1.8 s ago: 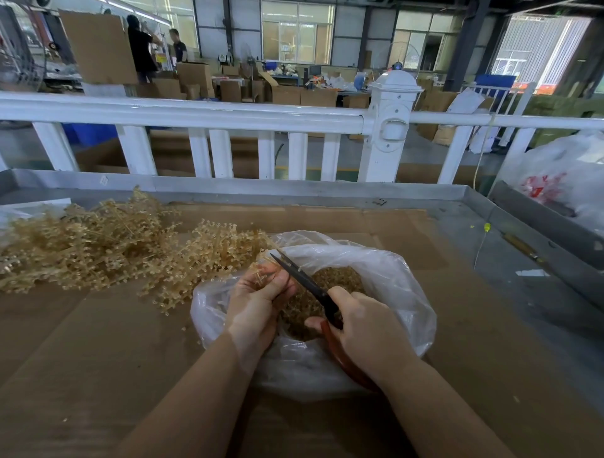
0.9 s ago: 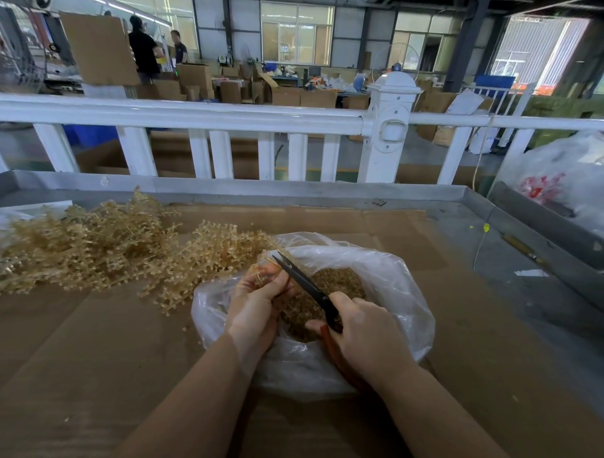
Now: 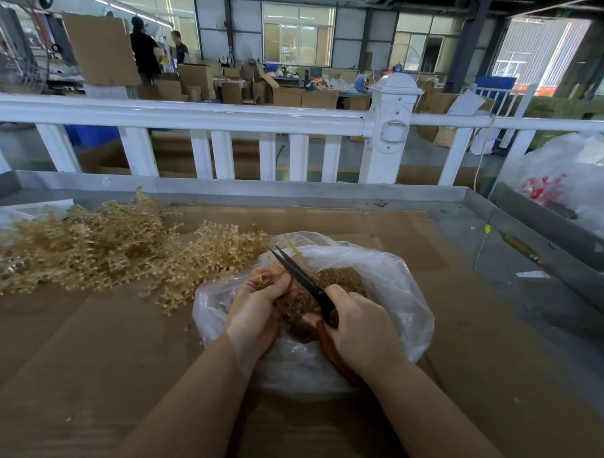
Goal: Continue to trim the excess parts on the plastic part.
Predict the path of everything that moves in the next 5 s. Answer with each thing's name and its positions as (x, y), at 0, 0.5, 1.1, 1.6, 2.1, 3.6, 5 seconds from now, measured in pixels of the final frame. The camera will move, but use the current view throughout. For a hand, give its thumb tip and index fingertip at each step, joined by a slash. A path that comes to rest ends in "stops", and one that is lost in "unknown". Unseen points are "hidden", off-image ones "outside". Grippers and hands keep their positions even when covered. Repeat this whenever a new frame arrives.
golden plastic sprig: (281, 269) (288, 269) (284, 269) (286, 269) (288, 272) (290, 273) (309, 274)
right hand: (303, 311)/(318, 297) (304, 309)/(321, 303) (300, 309)/(315, 291) (296, 307)/(313, 297) (296, 311)/(313, 301) (293, 301)/(316, 299) (299, 302)/(319, 300)

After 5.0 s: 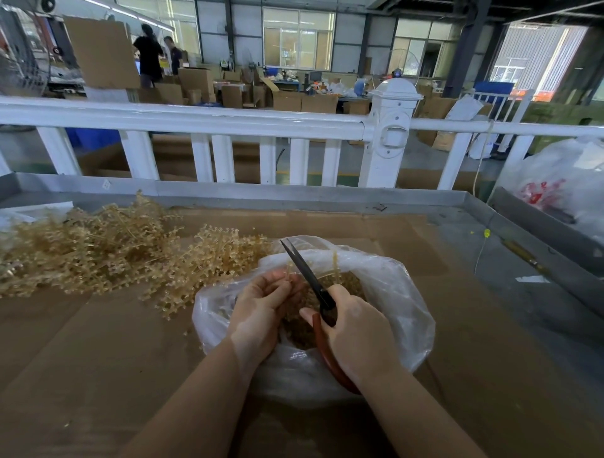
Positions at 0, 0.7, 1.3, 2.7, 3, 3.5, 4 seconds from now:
golden plastic sprig: (310, 278) (304, 274) (287, 263) stops
left hand: (289, 285)/(288, 274) (293, 294)/(287, 259) (280, 284)/(262, 258) (281, 287)/(269, 262) stops
right hand: (300, 306)/(320, 305) (303, 316)/(318, 301) (301, 325)/(316, 299) (303, 322)/(316, 295) (304, 320)/(317, 295) (300, 320)/(314, 296) (302, 326)/(320, 309)

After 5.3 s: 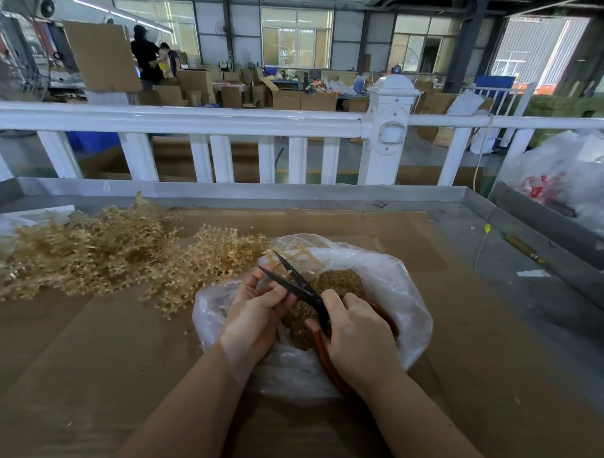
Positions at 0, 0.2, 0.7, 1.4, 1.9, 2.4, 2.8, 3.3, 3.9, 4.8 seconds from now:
black scissors with red handles: (320, 306) (320, 305) (320, 307) (320, 307) (323, 306) (326, 306) (326, 307) (325, 308) (327, 309) (338, 309)
left hand: (286, 286)/(279, 267) (286, 285)/(281, 266) (287, 286)/(282, 270) (282, 281)/(268, 262) (283, 282)/(269, 261) (278, 282)/(265, 264) (278, 282)/(266, 264) (280, 281)/(266, 264) (280, 281)/(265, 268) (269, 274)/(256, 266)
right hand: (306, 315)/(316, 298) (307, 318)/(320, 303) (304, 318)/(316, 301) (305, 317)/(319, 305) (303, 315)/(319, 309) (307, 321)/(323, 301) (310, 321)/(326, 306) (306, 319)/(322, 309) (305, 317)/(321, 315) (327, 328)/(340, 312)

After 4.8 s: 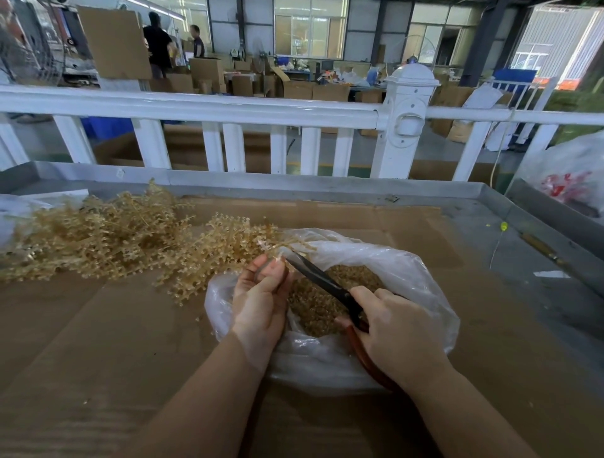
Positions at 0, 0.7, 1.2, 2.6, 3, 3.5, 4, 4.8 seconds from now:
black scissors with red handles: (350, 302) (351, 300) (354, 279) (338, 292) (338, 297) stops
golden plastic sprig: (286, 252) (292, 255) (303, 261) (309, 258) stops
left hand: (281, 264)/(268, 256) (287, 268)/(272, 258) (306, 274)/(289, 258) (301, 273)/(296, 250) (297, 273)/(284, 255) (306, 279)/(304, 261) (305, 280)/(303, 267) (300, 279)/(303, 266)
right hand: (338, 321)/(352, 305) (335, 317)/(353, 304) (336, 284)/(338, 270) (311, 298)/(324, 276) (313, 308)/(328, 289) (315, 308)/(329, 293) (317, 309)/(334, 295) (318, 308)/(335, 295)

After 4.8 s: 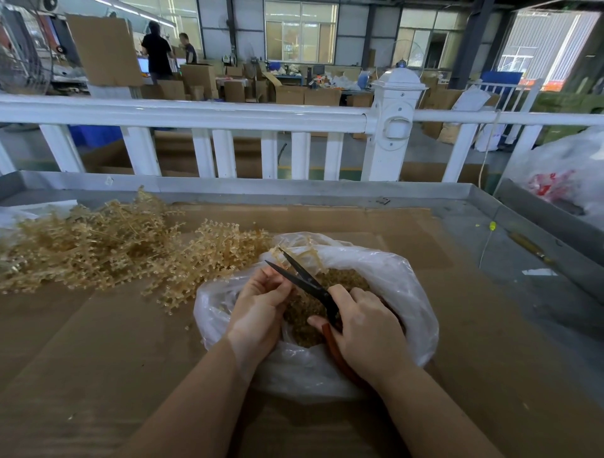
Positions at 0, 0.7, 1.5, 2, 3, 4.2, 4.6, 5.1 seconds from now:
golden plastic sprig: (295, 261) (297, 260) (298, 258) (299, 264) (303, 267) stops
left hand: (291, 285)/(293, 271) (291, 283)/(287, 275) (295, 289)/(298, 275) (292, 281)/(289, 272) (288, 278)/(286, 275) (293, 284)/(293, 277) (292, 282)/(295, 272) (285, 276)/(282, 263)
right hand: (308, 314)/(325, 299) (307, 315)/(327, 300) (308, 315)/(325, 298) (307, 316)/(327, 301) (311, 313)/(327, 290) (299, 309)/(314, 291) (302, 313)/(319, 297) (299, 315)/(317, 301)

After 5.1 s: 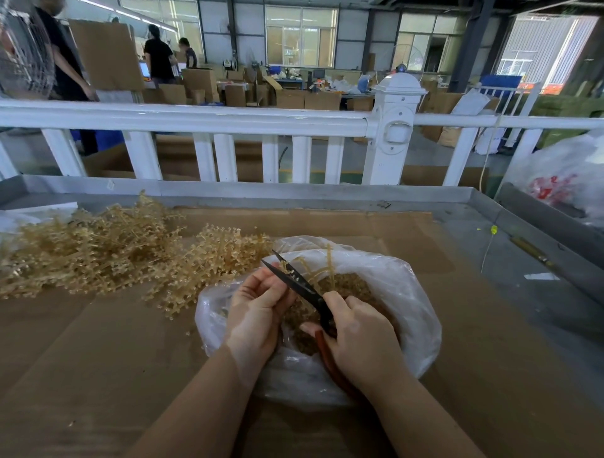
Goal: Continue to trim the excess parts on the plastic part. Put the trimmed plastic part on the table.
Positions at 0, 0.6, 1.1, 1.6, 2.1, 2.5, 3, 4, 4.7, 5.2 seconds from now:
black scissors with red handles: (323, 309) (324, 309) (323, 310) (323, 310) (324, 310) (333, 305) (329, 310) (326, 329) (333, 318) (328, 322)
golden plastic sprig: (304, 274) (301, 275) (300, 275) (301, 276) (303, 277) (287, 284) (252, 270) (309, 277) (324, 251) (323, 251)
left hand: (286, 281)/(283, 267) (285, 285)/(284, 271) (288, 288)/(284, 278) (290, 288)/(284, 277) (291, 289)/(285, 278) (268, 273)/(263, 259) (231, 242)/(230, 226) (301, 265)/(295, 246) (310, 242)/(291, 225) (300, 263)/(293, 220)
right hand: (300, 321)/(319, 306) (300, 321)/(319, 303) (299, 320)/(318, 304) (301, 322)/(323, 309) (303, 323)/(323, 311) (315, 312)/(333, 281) (322, 308)/(319, 272) (329, 260)/(319, 257) (320, 315)/(334, 292) (322, 323)/(326, 298)

